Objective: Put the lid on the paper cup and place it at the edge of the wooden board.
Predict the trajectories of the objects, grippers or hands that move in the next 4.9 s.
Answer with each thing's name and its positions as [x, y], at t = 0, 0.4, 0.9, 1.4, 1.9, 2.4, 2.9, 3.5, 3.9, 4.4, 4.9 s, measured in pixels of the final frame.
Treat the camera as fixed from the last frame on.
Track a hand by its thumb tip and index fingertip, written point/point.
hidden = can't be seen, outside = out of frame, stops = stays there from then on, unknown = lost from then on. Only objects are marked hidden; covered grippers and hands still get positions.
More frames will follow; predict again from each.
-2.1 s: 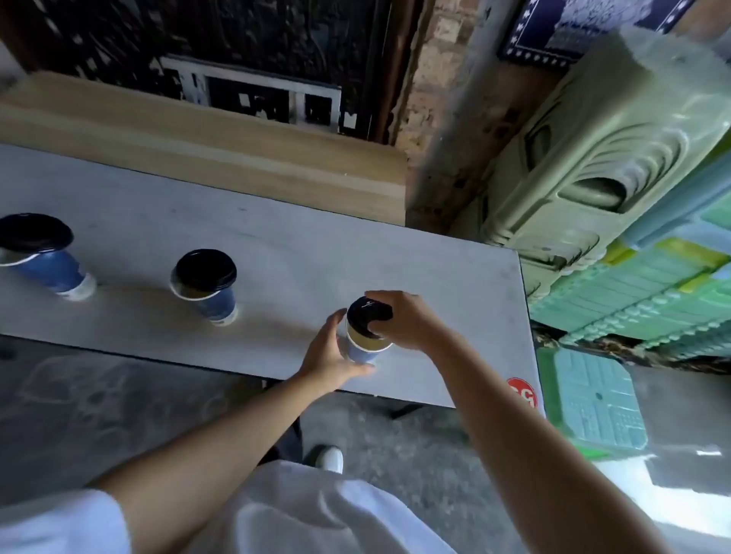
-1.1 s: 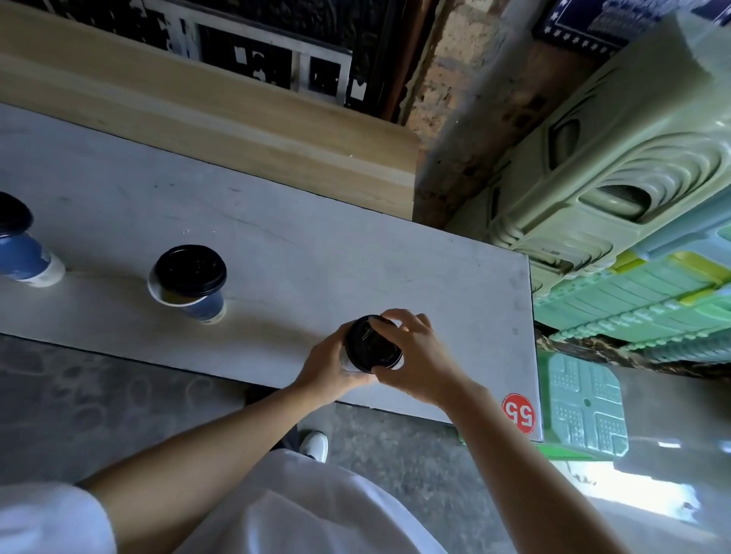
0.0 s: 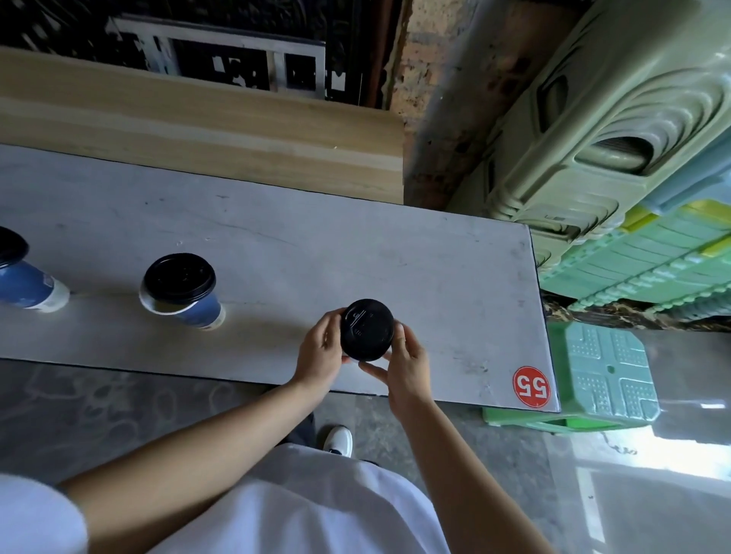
blue paper cup: [363, 345] [362, 342] [364, 337] [363, 334] [366, 335] [368, 335] [367, 333] [363, 336] [325, 319] [350, 300] [394, 256]
black plastic lid: [367, 329] [369, 319] [371, 323] [372, 320] [372, 320] [377, 321] [377, 317] [368, 315] [333, 292] [330, 258] [359, 266]
left hand: [336, 316]/[351, 313] [335, 320]/[349, 320] [341, 301]/[356, 303] [344, 297]/[358, 309] [343, 302]/[359, 299] [345, 322]/[374, 294] [353, 322]/[375, 290] [338, 313]/[339, 287] [306, 293]/[312, 270] [304, 263]/[324, 277] [356, 315]/[328, 295]
right hand: [396, 325]/[376, 322] [393, 329]/[381, 321] [399, 309]/[376, 315] [400, 324]/[382, 317] [405, 316]/[384, 315] [409, 314]/[395, 306] [405, 305]/[387, 301] [394, 305]/[375, 305] [336, 321]/[332, 289] [336, 301]/[344, 265] [386, 277]/[381, 244]

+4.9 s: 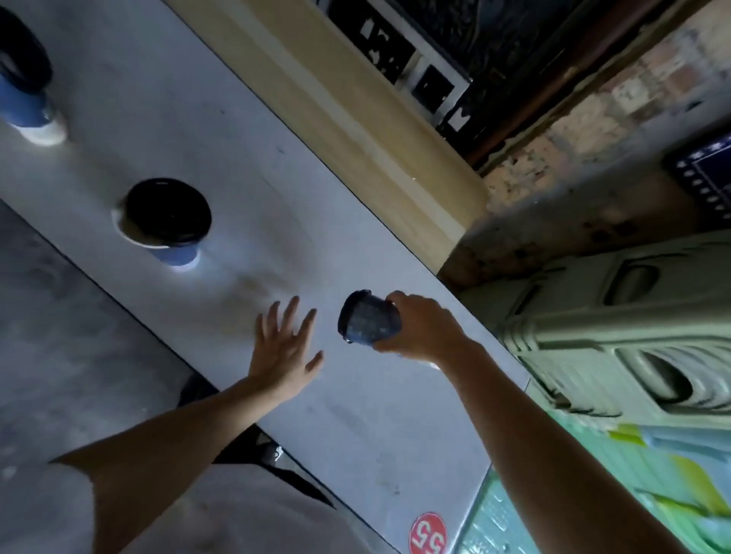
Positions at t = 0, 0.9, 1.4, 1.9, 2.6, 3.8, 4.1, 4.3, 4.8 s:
blue paper cup: [394, 331] [415, 299] [412, 305] [408, 303] [422, 309] [418, 202] [411, 210] stops
black plastic lid: [354, 315] [363, 332] [362, 337] [355, 333] [369, 336] [444, 182] [436, 193] stops
left hand: [319, 352]/[307, 313] [317, 360]/[297, 318] [318, 359]/[299, 317] [319, 358]/[298, 315] [318, 359]/[298, 317] [357, 283]/[356, 251] [356, 285]/[356, 252] [355, 280]/[356, 254] [280, 326]/[287, 300]
right hand: [371, 348]/[390, 309] [411, 315]/[394, 283] [411, 323]/[392, 290] [406, 319]/[389, 286] [407, 317]/[399, 288] [402, 213]/[436, 193] [399, 220]/[430, 211] [398, 223]/[431, 210] [349, 317]/[361, 299]

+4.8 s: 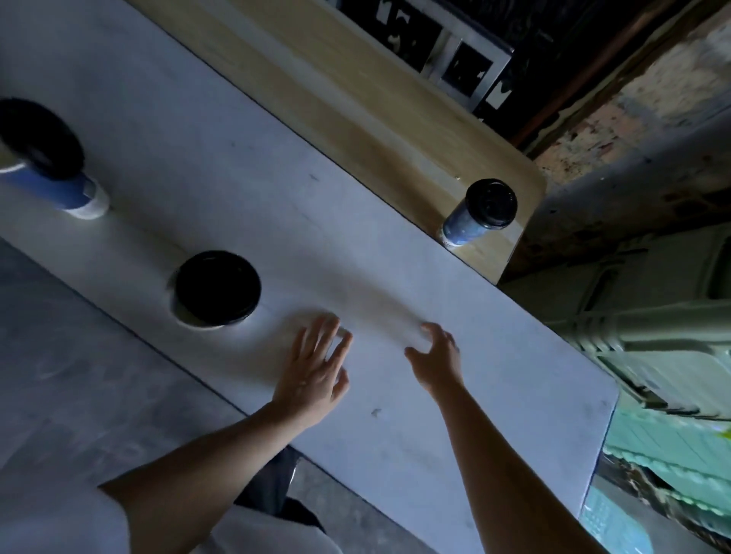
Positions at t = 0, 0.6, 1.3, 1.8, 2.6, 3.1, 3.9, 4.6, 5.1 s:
blue paper cup: [206, 308] [206, 308] [206, 308] [219, 301] [217, 311] [226, 312] [230, 302] [233, 302] [233, 296]
black plastic lid: [218, 288] [218, 288] [222, 285] [197, 284] [211, 297] [221, 299] [227, 290] [230, 290] [232, 282]
left hand: [340, 370]/[343, 339] [191, 381]/[201, 343] [183, 344]/[206, 247] [199, 331]/[219, 273] [186, 259]/[223, 277] [192, 263]/[223, 276] [198, 252]/[226, 262] [195, 250]/[213, 264] [194, 253]/[230, 242]
right hand: [410, 350]/[419, 327] [290, 457]/[304, 420] [196, 306]/[234, 245] [171, 318]/[208, 249] [240, 299]/[226, 287] [250, 301]/[235, 291] [259, 292]/[240, 282] [260, 300]/[249, 282] [266, 296]/[264, 280]

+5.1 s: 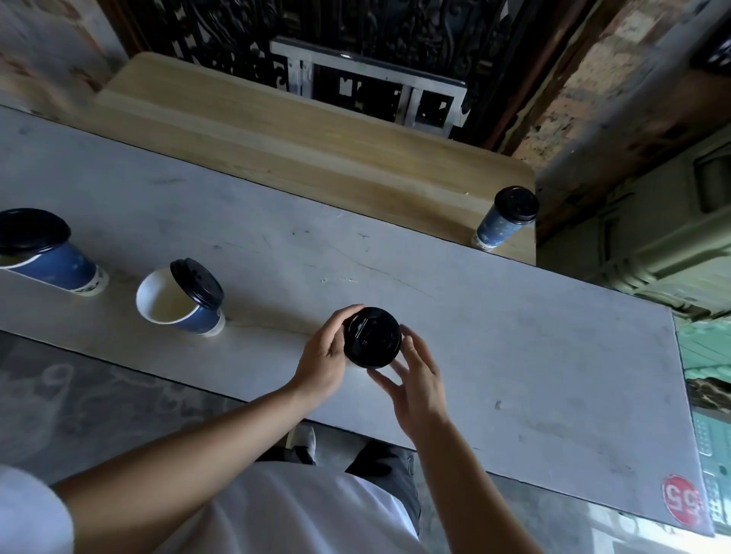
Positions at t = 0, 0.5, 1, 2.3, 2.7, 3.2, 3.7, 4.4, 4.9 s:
blue paper cup: [365, 350] [365, 347] [353, 338] [481, 253] [490, 245] [489, 246] [494, 244] [437, 167] [415, 203]
black plastic lid: [372, 337] [371, 333] [351, 322] [450, 301] [457, 296] [457, 297] [460, 295] [445, 118] [428, 179]
left hand: [341, 325]/[361, 307] [341, 325]/[356, 307] [325, 310]/[346, 302] [411, 368]/[367, 345] [410, 367]/[367, 345] [410, 366]/[366, 344] [412, 366]/[367, 345] [399, 297]/[374, 269] [407, 284]/[389, 255]
right hand: [402, 337]/[391, 327] [401, 325]/[386, 315] [358, 378]/[374, 320] [484, 277]/[450, 263] [489, 266]/[459, 253] [486, 271]/[456, 256] [489, 271]/[461, 252] [429, 171]/[452, 147] [412, 211]/[438, 195]

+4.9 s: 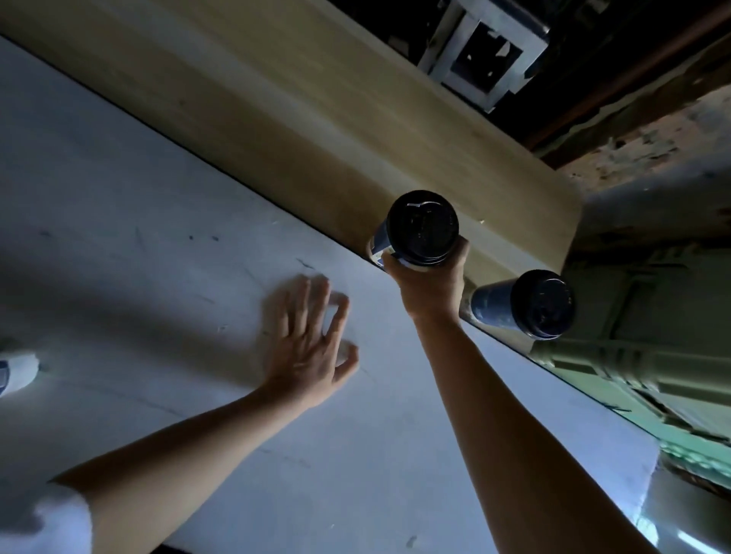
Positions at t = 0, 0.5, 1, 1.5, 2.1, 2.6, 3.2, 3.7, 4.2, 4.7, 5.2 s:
blue paper cup: [14, 372] [14, 372] [14, 372] [14, 372] [14, 372] outside outside outside outside outside outside
left hand: [351, 347]/[339, 297] [353, 348]/[340, 298] [247, 535]/[249, 483] [110, 541]/[111, 482] outside outside outside outside outside outside outside
right hand: [386, 256]/[434, 239] [386, 314]/[418, 294] [303, 553]/[319, 495] outside/[284, 499] [96, 454]/[136, 415] outside outside outside outside outside outside

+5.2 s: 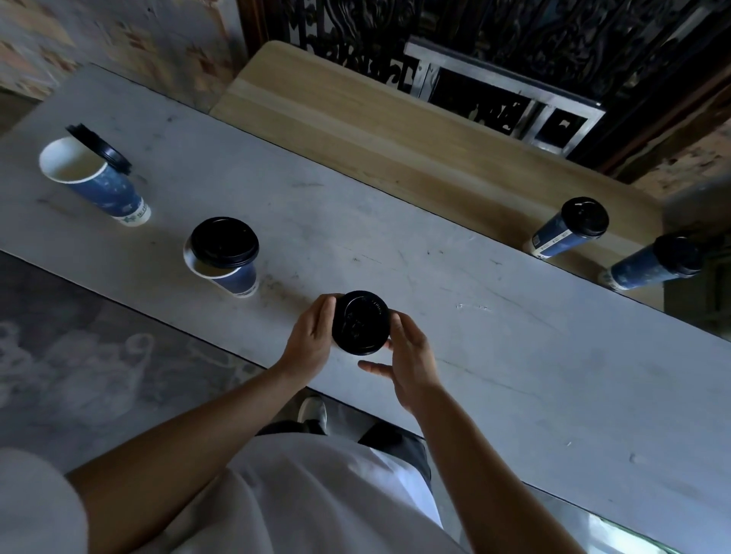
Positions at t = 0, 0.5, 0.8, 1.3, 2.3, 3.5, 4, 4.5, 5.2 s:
blue paper cup: [356, 335] [357, 336] [359, 337] [363, 343] [364, 345] [369, 349] [371, 342] [387, 351] [403, 360]
black plastic lid: [361, 322] [362, 323] [362, 324] [369, 331] [368, 334] [372, 338] [379, 316] [384, 309] [392, 296]
left hand: [331, 301]/[350, 305] [332, 302]/[350, 302] [328, 306]/[346, 305] [340, 304]/[339, 324] [338, 306]/[343, 318] [340, 318]/[357, 321] [350, 291]/[353, 310] [360, 288]/[366, 305] [377, 300]/[395, 305]
right hand: [391, 315]/[374, 314] [389, 317]/[372, 313] [391, 319]/[376, 312] [400, 316]/[379, 316] [402, 328]/[379, 321] [402, 337]/[384, 323] [409, 313]/[390, 299] [412, 289]/[383, 295] [410, 302]/[398, 309]

